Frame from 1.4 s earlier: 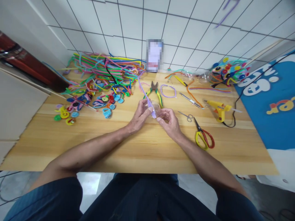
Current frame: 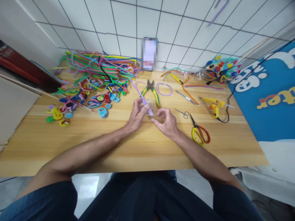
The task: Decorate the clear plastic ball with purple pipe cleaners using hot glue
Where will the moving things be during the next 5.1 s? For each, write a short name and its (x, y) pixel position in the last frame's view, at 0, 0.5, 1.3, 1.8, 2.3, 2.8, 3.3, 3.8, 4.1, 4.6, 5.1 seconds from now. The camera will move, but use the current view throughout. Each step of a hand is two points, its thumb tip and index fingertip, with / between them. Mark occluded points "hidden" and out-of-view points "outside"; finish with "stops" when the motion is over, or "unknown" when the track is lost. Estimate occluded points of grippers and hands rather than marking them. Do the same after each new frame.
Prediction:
clear plastic ball with purple pipe cleaner: (151, 110) (150, 110) (152, 112) (155, 114) stops
left hand: (148, 104)/(145, 100) (148, 105)/(145, 100) (156, 117)/(153, 106) (158, 121)/(159, 109) (158, 121)/(159, 109) (157, 126)/(158, 109) (157, 125)/(157, 107) (157, 125)/(157, 104) stops
right hand: (151, 119)/(156, 112) (152, 116)/(153, 117) (159, 114)/(155, 109) (157, 116)/(151, 110) (157, 115)/(154, 111) (156, 116)/(155, 111) (157, 116)/(154, 108) (156, 117)/(154, 107) stops

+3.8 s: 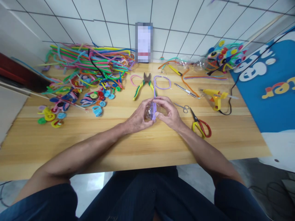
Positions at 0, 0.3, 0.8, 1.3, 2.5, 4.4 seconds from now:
yellow hot glue gun: (216, 96) (216, 96) (216, 96) (216, 96) (216, 96) (180, 92)
left hand: (155, 121)/(154, 99) (156, 122)/(154, 98) (154, 119)/(153, 98) (155, 120)/(154, 98) (156, 116)/(153, 102) (153, 114)/(149, 100)
right hand: (154, 113)/(151, 102) (154, 113)/(151, 102) (154, 114)/(151, 101) (153, 115)/(150, 101) (142, 161)/(127, 148) (174, 98)/(180, 94)

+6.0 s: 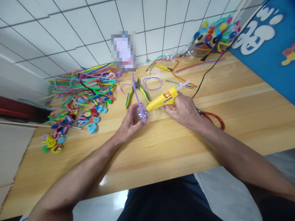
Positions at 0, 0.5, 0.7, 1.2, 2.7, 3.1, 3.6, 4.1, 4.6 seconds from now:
yellow hot glue gun: (164, 99) (163, 101) (163, 101) (163, 100) (165, 100) (165, 100) (167, 97) (231, 72) (210, 90)
right hand: (165, 104)/(164, 99) (167, 105)/(164, 103) (167, 105)/(164, 104) (167, 105)/(164, 103) (168, 105)/(164, 103) (168, 105)/(165, 105) (168, 103)/(166, 101) (223, 79)/(227, 76) (191, 99)/(195, 95)

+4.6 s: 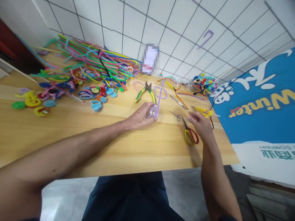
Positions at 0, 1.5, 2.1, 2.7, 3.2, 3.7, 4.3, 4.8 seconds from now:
yellow hot glue gun: (203, 113) (203, 113) (203, 113) (204, 114) (202, 113) (180, 104) (172, 108) (171, 109)
right hand: (186, 116)/(187, 114) (156, 108)/(158, 108) (178, 103)/(178, 104) (203, 117)/(209, 117) (202, 116)/(202, 117) (172, 109)/(177, 106) (168, 113)/(169, 110) (169, 113)/(168, 111)

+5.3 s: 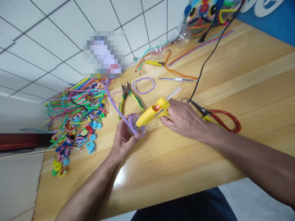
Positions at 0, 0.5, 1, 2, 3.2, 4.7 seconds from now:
yellow hot glue gun: (154, 112) (155, 111) (154, 112) (163, 110) (224, 67) (213, 79)
left hand: (141, 135)/(133, 116) (140, 134)/(132, 115) (140, 134)/(132, 115) (140, 133)/(132, 115) (144, 131)/(138, 113) (144, 136)/(136, 115)
right hand: (163, 113)/(159, 111) (164, 113)/(159, 112) (164, 113)/(159, 112) (159, 116)/(165, 112) (221, 79)/(236, 71) (127, 129)/(135, 119)

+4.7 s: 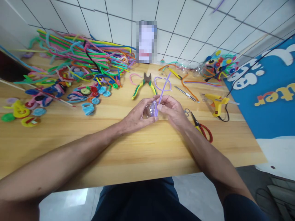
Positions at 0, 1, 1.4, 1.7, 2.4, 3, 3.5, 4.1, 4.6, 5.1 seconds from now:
clear plastic ball with purple pipe cleaner: (153, 110) (153, 109) (152, 109) (151, 109) (145, 102) (147, 105) (148, 106) (146, 102) (147, 104) (148, 107)
left hand: (158, 120)/(159, 101) (156, 116)/(155, 102) (156, 114)/(154, 101) (155, 111)/(153, 100) (140, 90)/(147, 95) (144, 94)/(146, 98) (145, 96)/(143, 98) (140, 86)/(146, 94) (144, 92)/(143, 96) unknown
right hand: (156, 106)/(157, 103) (158, 110)/(152, 105) (156, 113)/(152, 104) (153, 116)/(150, 103) (152, 113)/(154, 109) (152, 112)/(150, 113) (152, 112)/(151, 112) (155, 110)/(154, 111) (152, 111)/(151, 112) (152, 112)/(152, 115)

